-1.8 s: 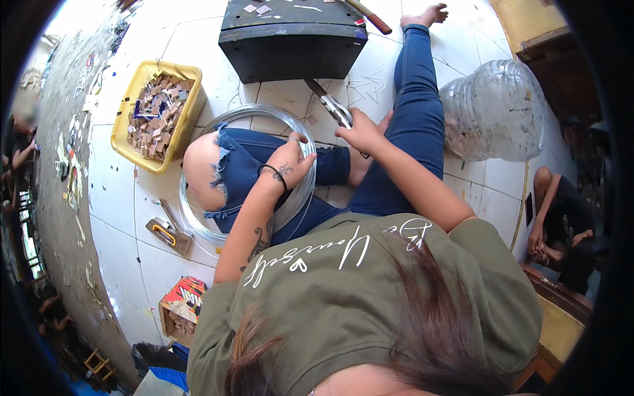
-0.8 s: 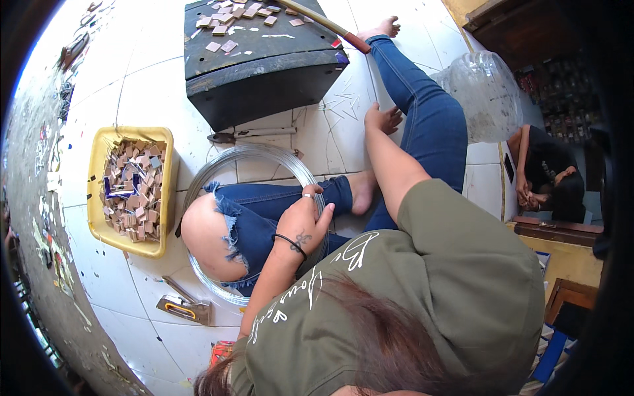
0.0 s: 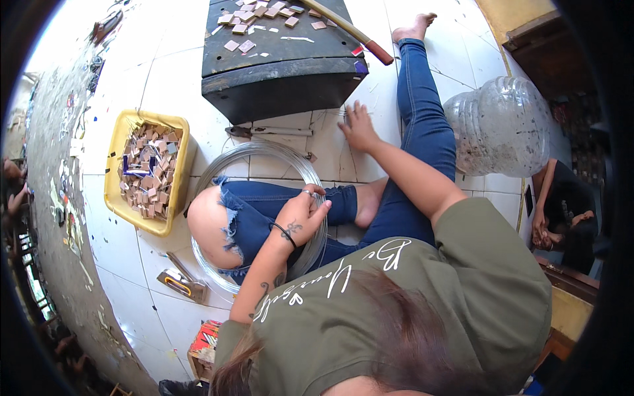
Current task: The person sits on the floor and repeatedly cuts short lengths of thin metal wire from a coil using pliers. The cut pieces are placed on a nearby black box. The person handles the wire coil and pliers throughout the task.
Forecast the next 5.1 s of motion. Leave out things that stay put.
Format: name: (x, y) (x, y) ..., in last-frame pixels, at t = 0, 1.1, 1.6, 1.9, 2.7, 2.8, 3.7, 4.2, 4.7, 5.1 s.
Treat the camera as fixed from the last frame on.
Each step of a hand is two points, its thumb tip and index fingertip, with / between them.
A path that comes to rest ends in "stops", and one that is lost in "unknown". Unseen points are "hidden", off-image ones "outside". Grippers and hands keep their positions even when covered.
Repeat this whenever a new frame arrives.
bunch of short cut wire pieces: (346, 112) (339, 120) (340, 122) (340, 121) (344, 132) (344, 132) (340, 134) (337, 141) (331, 139) (333, 137)
right hand: (342, 124)/(351, 105) (339, 125)/(334, 110) (338, 127)/(337, 111) (343, 118)/(343, 109) (354, 92)/(371, 79) (341, 107)/(359, 89) (348, 134)/(348, 122) (346, 135)/(341, 123) (341, 143)/(326, 132) (343, 144)/(328, 132)

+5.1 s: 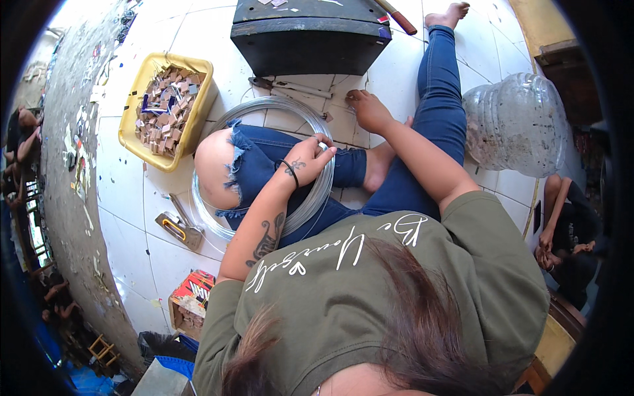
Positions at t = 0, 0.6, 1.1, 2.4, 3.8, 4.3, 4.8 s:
bunch of short cut wire pieces: (353, 103) (357, 106) (355, 105) (360, 92) (325, 0) stops
few short cut wire pieces: hidden hidden hidden (356, 118) (356, 118) (338, 116) (347, 118)
right hand: (361, 112)/(348, 99) (360, 117)/(361, 95) (362, 113)/(359, 99) (361, 96)/(367, 98) (361, 8)/(360, 1) (343, 118)/(341, 114) (351, 123)/(351, 118)

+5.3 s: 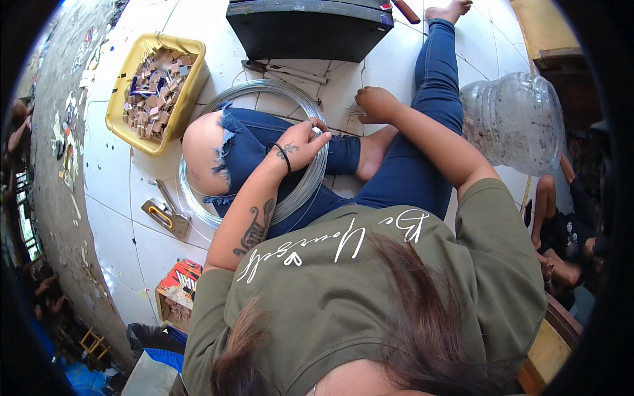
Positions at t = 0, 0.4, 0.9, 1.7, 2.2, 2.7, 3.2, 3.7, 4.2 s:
coil of silver wire: (254, 155) (254, 156) (252, 157) (235, 165) (253, 157) stops
few short cut wire pieces: (355, 111) (351, 111) (366, 25) hidden hidden hidden hidden hidden hidden
left hand: (329, 136)/(323, 134) (329, 135)/(323, 133) (330, 135)/(323, 130) (183, 321)/(180, 287) (198, 260)/(191, 260) (192, 250)/(192, 248) (176, 202)/(181, 200) (176, 175)/(172, 170) (242, 196)/(231, 165)
right hand: (364, 111)/(364, 107) (358, 113)/(360, 112) (369, 27)/(371, 23) (272, 80)/(271, 67) (290, 81)/(293, 77) (294, 82)/(296, 79) (311, 72)/(312, 74) (359, 67)/(353, 70) (481, 96)/(473, 92)

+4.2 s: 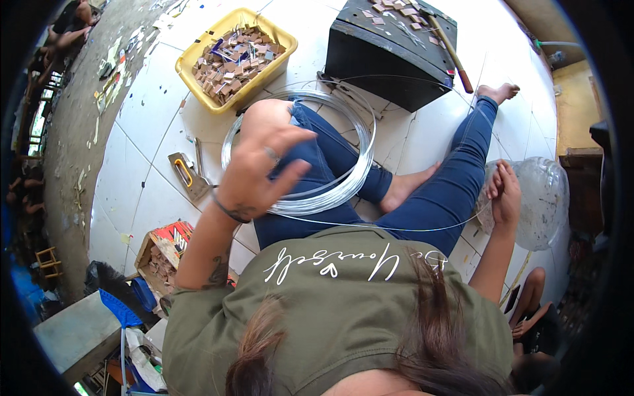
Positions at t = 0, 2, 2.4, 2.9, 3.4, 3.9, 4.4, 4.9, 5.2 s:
long-handled metal pliers: (349, 94) (349, 94) (349, 94) (349, 94) (342, 95) (412, 136) (412, 138) (407, 141) (406, 140)
coil of silver wire: (298, 152) (289, 190) (300, 173) (307, 154) (301, 151) (306, 148) stops
left hand: (302, 166)/(306, 137) (334, 192)/(334, 200) (328, 200)/(334, 188) (364, 126)/(378, 130) (340, 126)/(344, 119) (367, 131)/(378, 141) (381, 142)/(389, 154) stops
right hand: (503, 166)/(497, 161) (326, 130)/(316, 132) (345, 118)/(334, 125) (437, 90)/(441, 90) (360, 129)/(355, 99) (417, 169)/(410, 155) (420, 184)/(410, 162) (419, 183)/(407, 164) (412, 177)/(404, 165)

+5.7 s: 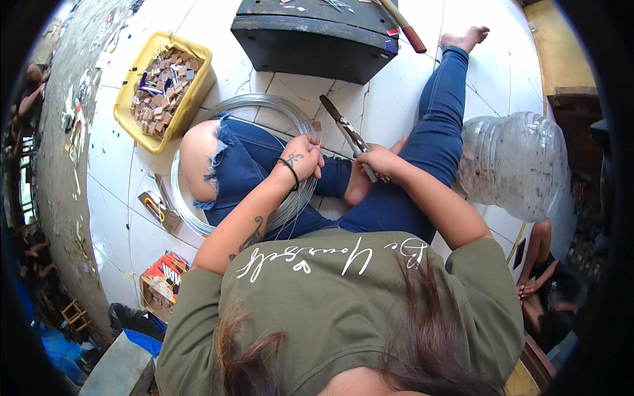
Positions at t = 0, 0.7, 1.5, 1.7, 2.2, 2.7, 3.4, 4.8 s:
left hand: (316, 146)/(321, 146) (314, 137)/(319, 135) (320, 134)/(327, 131) (322, 138)/(327, 140) (323, 144)/(326, 147) (316, 130)/(322, 132) (323, 143)/(328, 146) (315, 124)/(321, 126)
right hand: (356, 159)/(356, 160) (364, 162)/(354, 160) (368, 169)/(361, 171) (365, 159)/(362, 161) (357, 158)/(358, 165) (373, 162)/(360, 144) (362, 159)/(358, 164) (366, 166)/(353, 149)

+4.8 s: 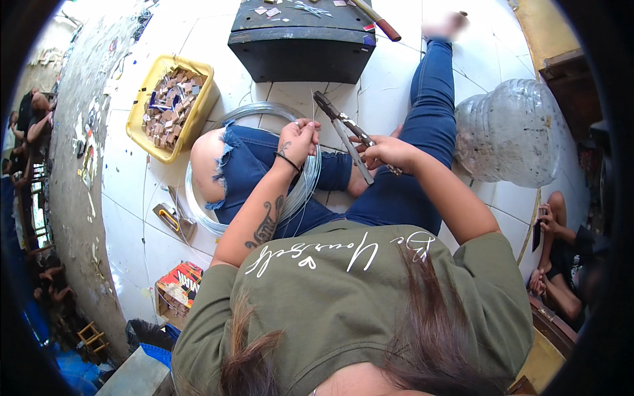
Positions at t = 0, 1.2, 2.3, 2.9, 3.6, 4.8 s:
long-handled metal pliers: (346, 126) (351, 125) (348, 126) (346, 137) (345, 131) (338, 136)
left hand: (313, 122)/(319, 125) (321, 136)/(326, 140) (319, 127)/(325, 129) (321, 139)/(325, 144) (313, 122)/(319, 125) (312, 122)/(319, 126)
right hand: (365, 156)/(352, 143) (359, 151)/(357, 155) (367, 156)/(356, 150) (352, 161)/(353, 164) (362, 160)/(352, 157) (358, 167)/(351, 165)

